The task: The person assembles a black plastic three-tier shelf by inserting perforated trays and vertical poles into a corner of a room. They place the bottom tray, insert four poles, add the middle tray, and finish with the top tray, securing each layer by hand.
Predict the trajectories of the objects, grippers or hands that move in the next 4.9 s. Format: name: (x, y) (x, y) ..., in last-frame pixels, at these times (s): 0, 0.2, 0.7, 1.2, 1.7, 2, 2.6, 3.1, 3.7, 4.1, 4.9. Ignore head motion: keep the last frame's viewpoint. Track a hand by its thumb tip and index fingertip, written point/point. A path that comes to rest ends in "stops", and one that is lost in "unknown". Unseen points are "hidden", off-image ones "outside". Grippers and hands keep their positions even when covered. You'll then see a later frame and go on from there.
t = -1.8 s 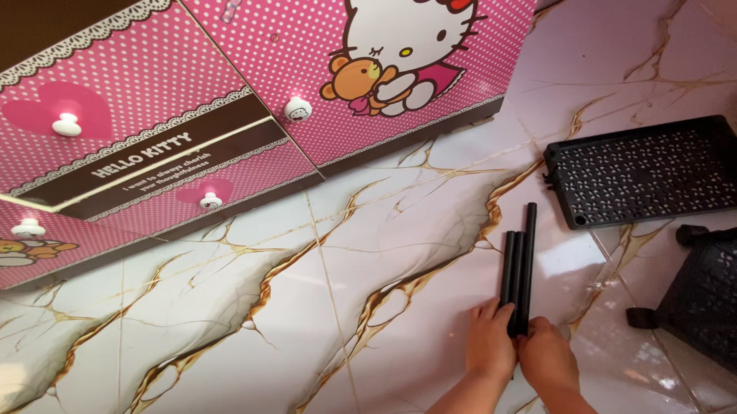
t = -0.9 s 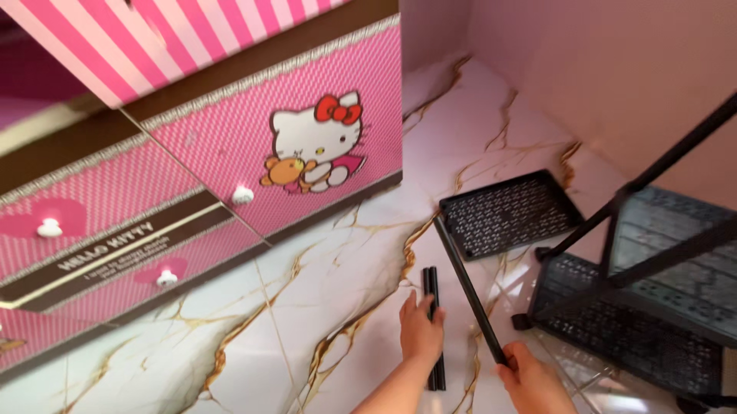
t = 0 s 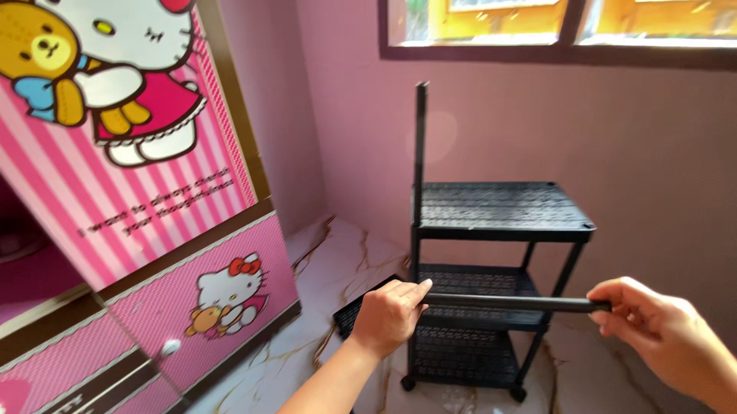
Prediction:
black plastic pole: (507, 302) (560, 266) (617, 183) (622, 159) (629, 157) (623, 155) (602, 160) (610, 162) (607, 161) stops
left hand: (426, 306)/(430, 283) (482, 297)/(479, 271) (582, 257)/(579, 241) (555, 259)/(551, 223) (531, 253)/(543, 224) (526, 244)/(543, 222) (532, 240)/(545, 229) (529, 248)/(545, 233) (538, 250)/(540, 232) stops
right hand: (593, 319)/(598, 305) (653, 251)/(645, 236) (621, 177)/(613, 171) (614, 163)/(605, 161) (623, 157)/(612, 155) (618, 160)/(606, 161) (597, 162)/(589, 163) (587, 176)/(600, 182) (580, 177)/(605, 186) (582, 170)/(581, 176) (571, 183)/(596, 196)

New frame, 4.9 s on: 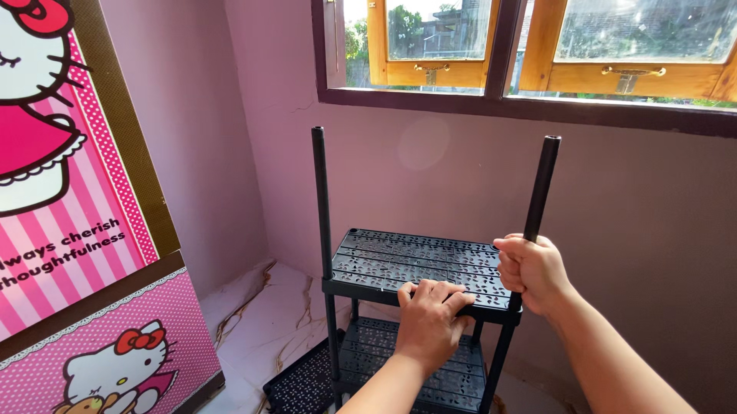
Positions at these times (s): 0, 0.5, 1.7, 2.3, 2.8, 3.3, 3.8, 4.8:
black plastic pole: (533, 223) (544, 227) (530, 263) (444, 254) (418, 240) (409, 230) (389, 223) (393, 221)
black plastic tiered shelf rack: (415, 334) (415, 334) (447, 358) (429, 352) (423, 353) (423, 339) (430, 342) (437, 339)
left hand: (469, 319)/(471, 301) (462, 321)/(477, 299) (445, 325)/(396, 264) (453, 345)/(410, 297) (418, 335)/(397, 283) (403, 315)/(394, 282) (386, 302)/(390, 272) outside
right hand: (500, 240)/(526, 257) (521, 239)/(519, 251) (527, 338)/(507, 343) (499, 330)/(500, 350) (517, 314)/(512, 327) (503, 297)/(494, 304) (492, 314)/(485, 328) outside

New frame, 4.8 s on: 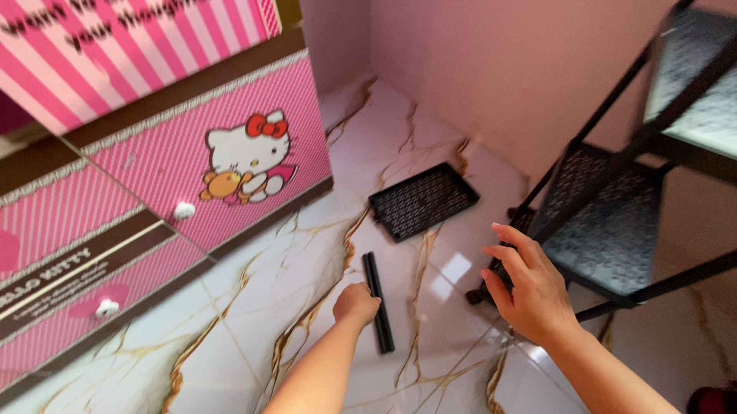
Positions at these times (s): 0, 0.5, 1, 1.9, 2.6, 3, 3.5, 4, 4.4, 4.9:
black plastic pole: (374, 302) (374, 300) (359, 289) (730, 293) outside outside outside outside outside outside
left hand: (378, 301)/(368, 296) (388, 331)/(373, 326) (374, 308)/(365, 317) (704, 273)/(689, 318) outside outside outside outside outside outside
right hand: (485, 274)/(489, 251) (408, 287)/(405, 273) (412, 289)/(408, 276) (685, 289)/(690, 246) outside outside outside outside outside outside

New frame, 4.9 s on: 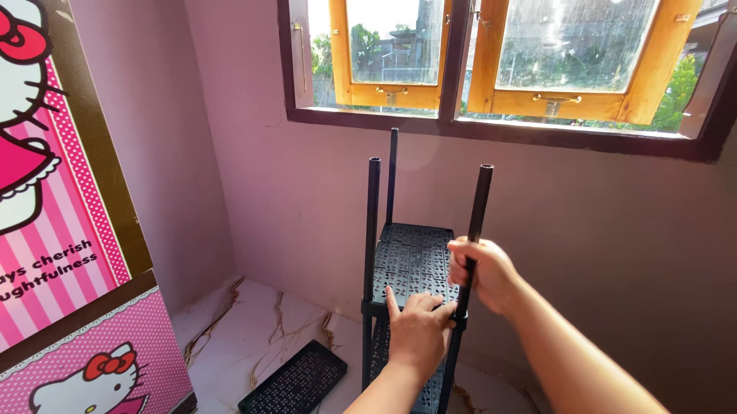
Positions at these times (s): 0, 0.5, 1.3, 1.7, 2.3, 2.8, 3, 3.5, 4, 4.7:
black plastic pole: (371, 230) (371, 230) (370, 225) (370, 232) (359, 225) (350, 220) (344, 220) (338, 215) (342, 213) (348, 193)
black plastic pole: (473, 239) (472, 243) (477, 237) (474, 243) (452, 251) (416, 256) (406, 254) (388, 258) (385, 255) (347, 234)
black plastic tiered shelf rack: (411, 324) (411, 324) (411, 333) (411, 339) (416, 346) (424, 346) (422, 345) (419, 326) (420, 329) (417, 333)
left hand: (451, 325)/(455, 307) (452, 333)/(451, 307) (420, 365)/(412, 308) (415, 373)/(407, 310) (414, 348)/(386, 302) (402, 345)/(371, 294) (404, 352)/(364, 294) (398, 340)/(368, 303) (396, 339)/(369, 299) (358, 312)/(344, 276)
right hand: (452, 243)/(466, 257) (449, 250)/(461, 264) (503, 264)/(481, 276) (465, 303)/(452, 302) (452, 309)/(444, 320) (429, 316)/(418, 329) (422, 318)/(413, 328) (442, 307)/(434, 326) (519, 270)/(506, 272) (508, 326)/(519, 301)

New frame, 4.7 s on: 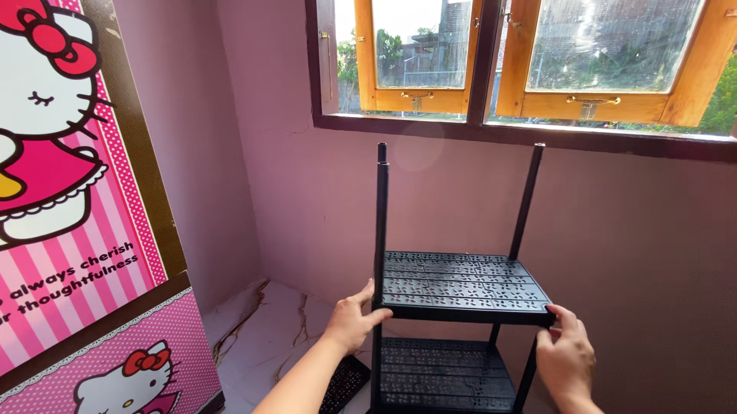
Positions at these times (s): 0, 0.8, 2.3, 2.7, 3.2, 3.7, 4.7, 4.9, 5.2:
black plastic pole: (380, 236) (364, 225) hidden hidden (372, 217) stops
black plastic pole: hidden hidden outside outside outside (542, 369) (604, 237) (600, 245) (589, 243)
left hand: (391, 313)/(376, 277) (373, 299)/(365, 270) outside outside outside outside (522, 336)/(528, 303) (523, 329)/(529, 307) (525, 339)/(533, 306)
right hand: (544, 331)/(556, 306) (529, 339)/(527, 346) outside outside outside/(413, 395) (556, 369)/(531, 341) (575, 251)/(571, 252) (571, 261)/(568, 261) (569, 260)/(562, 258)

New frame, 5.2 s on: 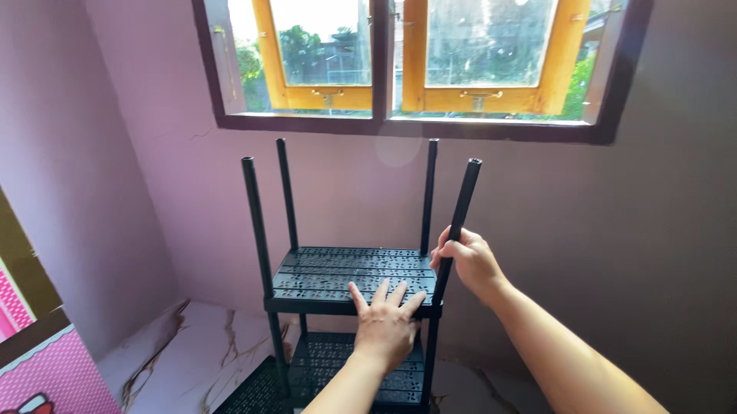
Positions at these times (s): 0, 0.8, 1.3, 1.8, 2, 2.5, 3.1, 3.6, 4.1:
left hand: (417, 325)/(423, 293) (421, 324)/(425, 294) (422, 324)/(425, 292) (417, 327)/(425, 294) (416, 326)/(425, 291) (419, 334)/(427, 293) (383, 371)/(392, 336) outside outside
right hand: (446, 248)/(440, 247) (430, 247)/(446, 252) (426, 242)/(438, 253) (426, 249)/(437, 262) (427, 245)/(445, 263) (428, 248)/(443, 266) (416, 307)/(448, 262) outside/(300, 393) outside

